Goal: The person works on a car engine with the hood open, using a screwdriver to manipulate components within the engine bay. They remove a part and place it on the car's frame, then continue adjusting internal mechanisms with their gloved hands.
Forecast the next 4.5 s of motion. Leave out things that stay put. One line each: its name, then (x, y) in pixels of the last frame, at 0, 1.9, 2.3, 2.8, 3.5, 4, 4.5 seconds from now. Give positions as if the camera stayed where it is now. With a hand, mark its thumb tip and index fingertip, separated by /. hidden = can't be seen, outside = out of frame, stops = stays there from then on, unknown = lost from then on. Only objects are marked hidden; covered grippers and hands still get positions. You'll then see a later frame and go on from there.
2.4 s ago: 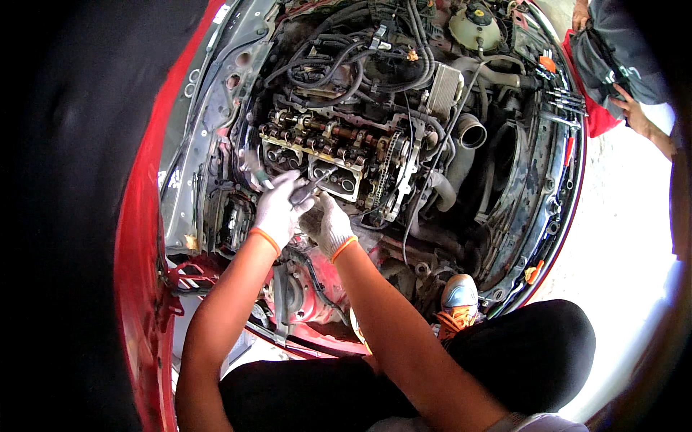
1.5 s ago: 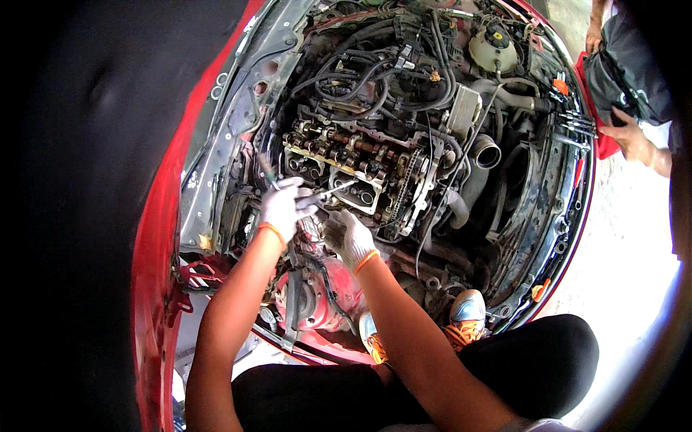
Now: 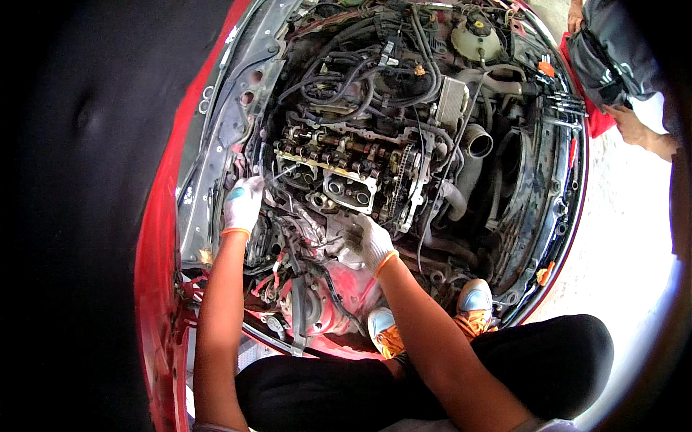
ratchet wrench with long extension: (270, 181) (247, 181) hidden hidden (252, 193) (261, 184) (253, 201)
left hand: (257, 184)/(255, 182) (257, 171)/(252, 168) (255, 178)/(245, 173) (258, 175)/(249, 176) (239, 183)/(254, 191) (254, 186)/(249, 184) (251, 192)/(256, 203)
right hand: (357, 215)/(347, 218) (265, 184)/(259, 177) (259, 186)/(249, 179) (244, 176)/(248, 166) (263, 180)/(259, 186) stops

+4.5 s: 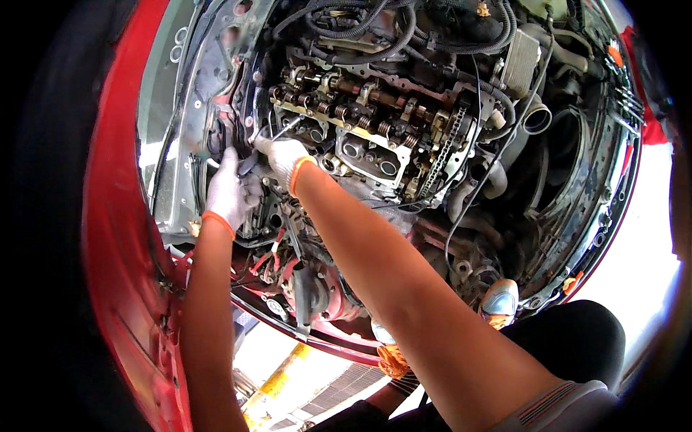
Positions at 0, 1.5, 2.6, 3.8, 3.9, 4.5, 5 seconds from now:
ratchet wrench with long extension: (248, 163) (247, 160) (248, 155) (254, 150) (257, 157) (256, 148) (259, 148)
left hand: (244, 153)/(251, 165) (238, 143)/(252, 155) (238, 145)/(250, 156) (248, 147)/(237, 140) (254, 146)/(246, 140) (247, 140)/(248, 145) (250, 143)/(252, 141)

